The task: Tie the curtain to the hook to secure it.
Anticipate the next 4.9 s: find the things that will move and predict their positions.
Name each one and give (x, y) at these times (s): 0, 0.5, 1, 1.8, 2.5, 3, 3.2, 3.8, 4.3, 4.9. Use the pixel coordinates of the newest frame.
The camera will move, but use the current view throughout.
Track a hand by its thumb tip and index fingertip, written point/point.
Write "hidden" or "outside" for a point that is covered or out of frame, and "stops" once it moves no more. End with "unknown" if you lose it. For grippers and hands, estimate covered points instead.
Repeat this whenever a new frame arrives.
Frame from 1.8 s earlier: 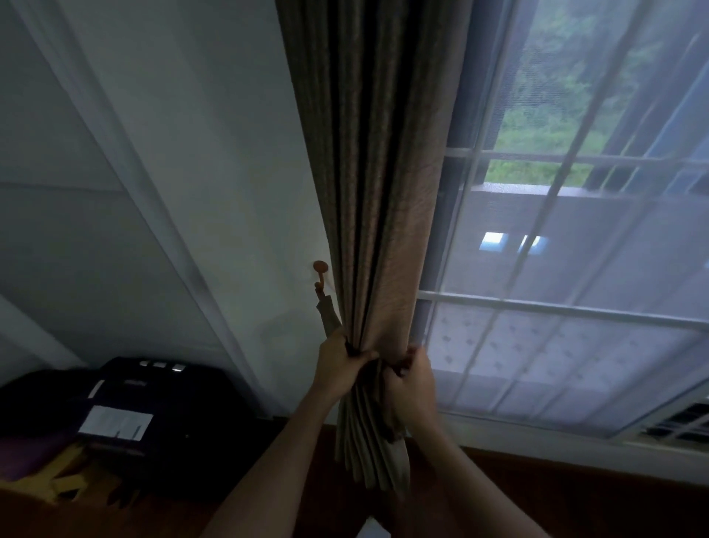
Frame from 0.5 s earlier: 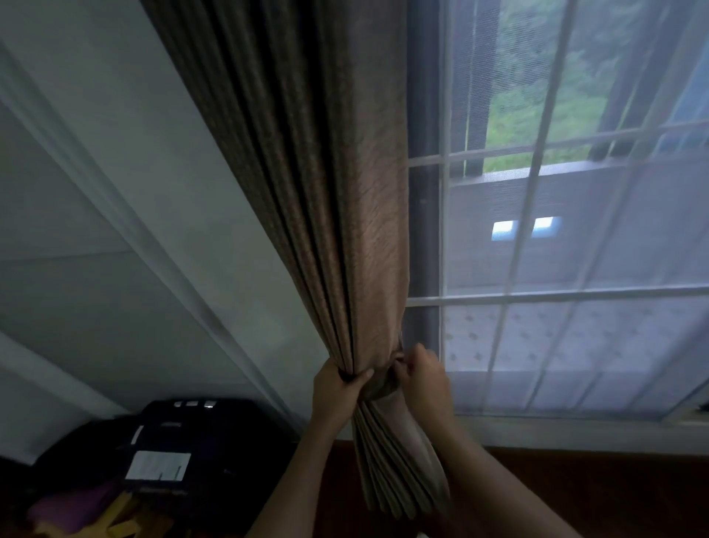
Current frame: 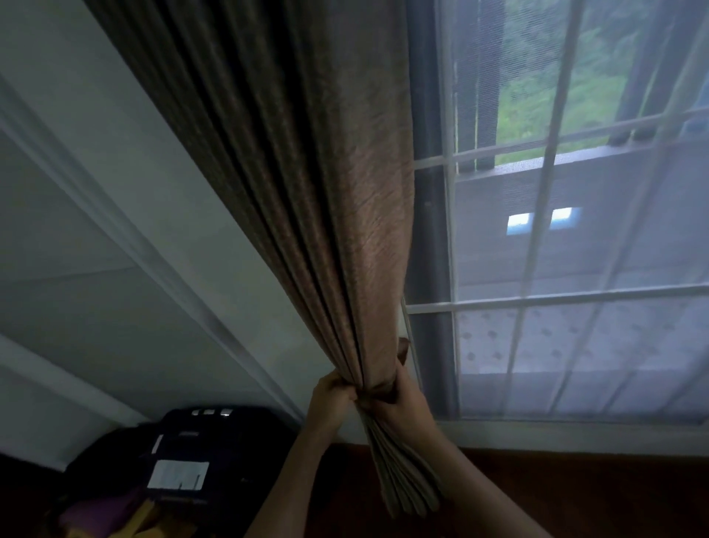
brown pleated curtain: (332, 238) (326, 241) (317, 246) (333, 226) (363, 224) (368, 233) (370, 229) (374, 234) (381, 234) (374, 225)
brown fabric curtain tieback: (379, 390) (375, 398) (372, 401) (366, 398) (370, 402) (363, 433) (360, 418) (362, 419) (380, 413) (465, 383)
left hand: (365, 389)/(362, 383) (353, 366)/(362, 374) (354, 390)/(363, 379) (347, 370)/(337, 356) (335, 400)/(319, 406) (363, 436)/(379, 438) (383, 460)/(386, 465) (341, 390)/(356, 401) (339, 396)/(339, 409) (442, 362)/(439, 356)
right hand: (361, 398)/(374, 354) (363, 396)/(375, 368) (365, 399)/(373, 372) (368, 407)/(377, 379) (379, 406)/(388, 380) (362, 412)/(367, 413) (358, 413)/(361, 425) (365, 410)/(365, 418) (396, 422)/(392, 418) (494, 391)/(510, 404)

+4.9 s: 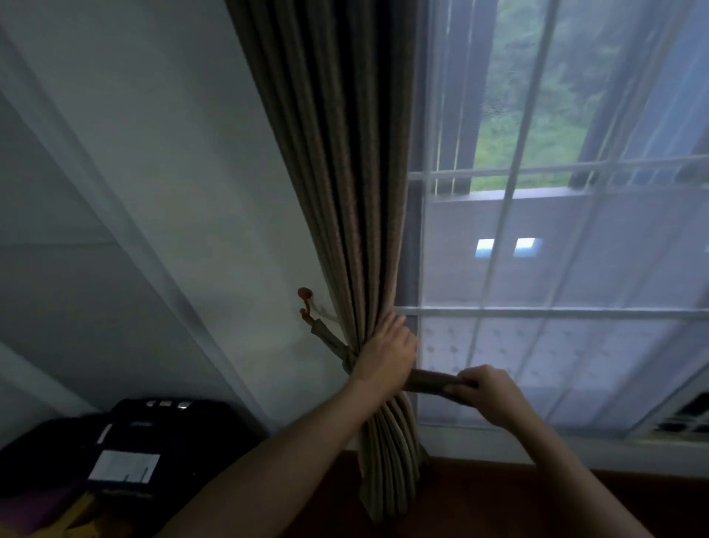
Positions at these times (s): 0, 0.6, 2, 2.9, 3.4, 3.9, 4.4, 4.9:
brown pleated curtain: (354, 227) (251, 213) (223, 187) (323, 209) (330, 224) (348, 252) (356, 254) (342, 260)
brown fabric curtain tieback: (423, 380) (366, 350) (301, 342) (336, 366) (332, 368) (332, 369) (341, 370) (327, 368)
left hand: (404, 359)/(402, 354) (328, 362)/(323, 346) (276, 393)/(292, 363) (319, 376)/(317, 367) (316, 347)/(318, 346) (316, 391)/(302, 373) (319, 383)/(323, 380) (310, 375)/(312, 377)
right hand: (448, 389)/(461, 400) (409, 328)/(408, 322) (298, 333)/(307, 318) (337, 326)/(346, 308) (351, 326)/(351, 325) (350, 392)/(357, 376) (372, 383)/(375, 391) (344, 360)/(346, 354)

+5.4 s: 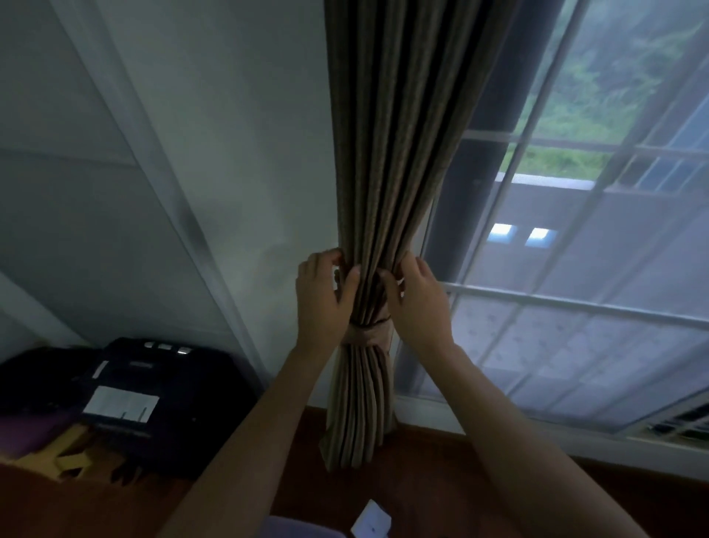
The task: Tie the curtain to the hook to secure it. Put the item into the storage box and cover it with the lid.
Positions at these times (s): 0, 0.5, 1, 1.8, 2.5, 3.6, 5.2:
brown pleated curtain: (385, 211) (397, 204) (400, 318) stops
clear plastic lid: (299, 528) (299, 528) (299, 528) (299, 528) (299, 528) outside outside
left hand: (352, 268)/(346, 259) (342, 279)/(342, 285) (299, 331)/(286, 293) outside/(122, 534) outside outside/(257, 523) outside/(204, 536)
right hand: (386, 271)/(392, 271) (409, 285)/(409, 286) (370, 354)/(420, 316) outside outside outside outside/(307, 522)

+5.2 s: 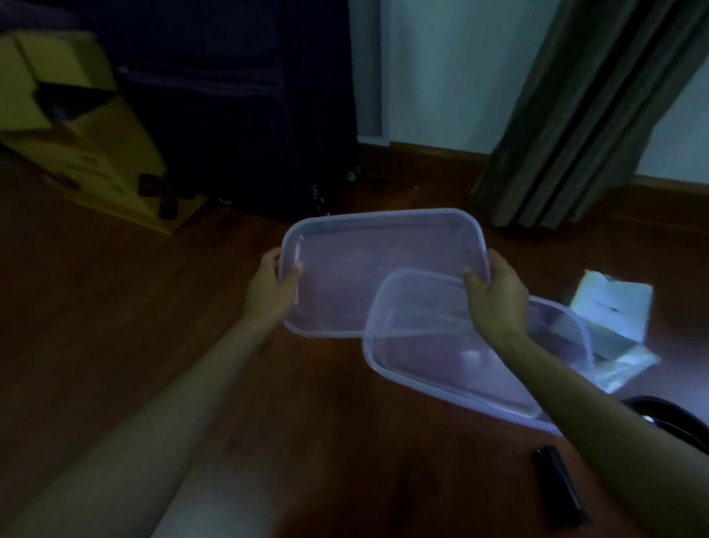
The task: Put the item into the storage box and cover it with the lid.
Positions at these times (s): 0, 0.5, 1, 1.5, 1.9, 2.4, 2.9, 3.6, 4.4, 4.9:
clear plastic lid: (383, 273) (277, 319) (284, 324) stops
small white cardboard box: (610, 311) (610, 311) (610, 311) (610, 311) (638, 293) (512, 297) (459, 335) (432, 317) stops
coiled black belt: (668, 424) (668, 424) (668, 424) (668, 424) (668, 424) (668, 424) (668, 424) (668, 424) (681, 448) (596, 342)
left hand: (299, 262)/(283, 246) (237, 342)/(192, 324) (265, 336)/(230, 306) (570, 281)/(561, 254) (622, 275)/(601, 270) (482, 280)/(476, 263) (407, 294)/(410, 273) (445, 297)/(441, 263) (633, 398)/(636, 385) (556, 313)/(544, 301)
right hand: (468, 270)/(487, 250) (307, 317)/(336, 282) (309, 303)/(330, 255) (665, 313)/(700, 306) (640, 300)/(631, 296) (535, 319)/(534, 304) (483, 356)/(482, 344) (526, 345)/(516, 320) outside (628, 360)/(637, 344)

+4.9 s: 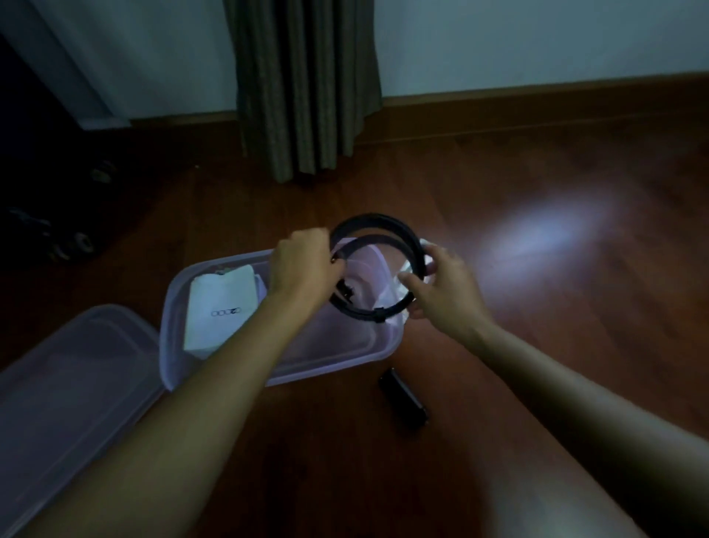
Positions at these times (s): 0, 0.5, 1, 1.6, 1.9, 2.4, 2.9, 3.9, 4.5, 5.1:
coiled black belt: (374, 267) (320, 310) (309, 313) stops
small black oblong device: (403, 398) (403, 398) (403, 398) (403, 398) (416, 419) (433, 358) (319, 315) (314, 319) stops
white plastic packet with dark item: (399, 291) (399, 291) (399, 291) (417, 288) (463, 290) (460, 275) (404, 268) (356, 302) (352, 313) (352, 313)
left hand: (341, 254)/(329, 246) (291, 300)/(280, 274) (297, 293)/(277, 264) (372, 324)/(388, 303) (408, 406)/(432, 390) (428, 376)/(434, 337) (328, 310)/(309, 280) (213, 313)/(174, 279) stops
right hand: (405, 270)/(409, 252) (360, 311)/(361, 309) (391, 256)/(378, 252) (426, 294)/(426, 270) (464, 274)/(461, 283) (460, 256)/(453, 268) (406, 265)/(403, 253) (377, 292)/(372, 279) (370, 283)/(386, 244) (368, 291)/(386, 242)

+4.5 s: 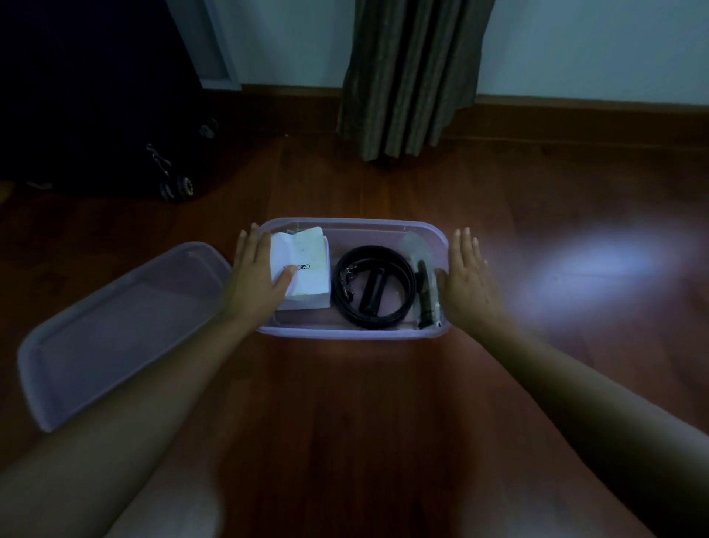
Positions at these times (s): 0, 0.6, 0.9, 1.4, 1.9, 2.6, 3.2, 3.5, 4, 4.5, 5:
clear plastic storage box: (352, 277) (352, 277) (352, 277) (352, 277) (352, 277) (352, 277) (352, 277) (350, 281) (317, 237) (280, 187) (279, 161)
clear plastic lid: (127, 331) (127, 331) (127, 331) (168, 326) (149, 263) (357, 258) (356, 269) (354, 271) (323, 232) (288, 188) (289, 170)
left hand: (291, 265)/(266, 229) (290, 268)/(264, 229) (186, 279)/(147, 243) (83, 358)/(11, 371) (62, 301)/(11, 309) (257, 253)/(250, 224) (261, 268)/(251, 238) (310, 342)/(310, 276) (273, 300)/(281, 241) (247, 230)/(249, 199) (221, 196)/(236, 169)
right hand: (438, 267)/(460, 233) (433, 273)/(460, 231) (348, 233)/(361, 186) (169, 307)/(193, 250) (156, 229)/(182, 181) (397, 269)/(437, 236) (399, 296)/(430, 266) (405, 356)/(437, 268) (384, 279)/(399, 215) (353, 203)/(349, 167) (337, 200)/(331, 166)

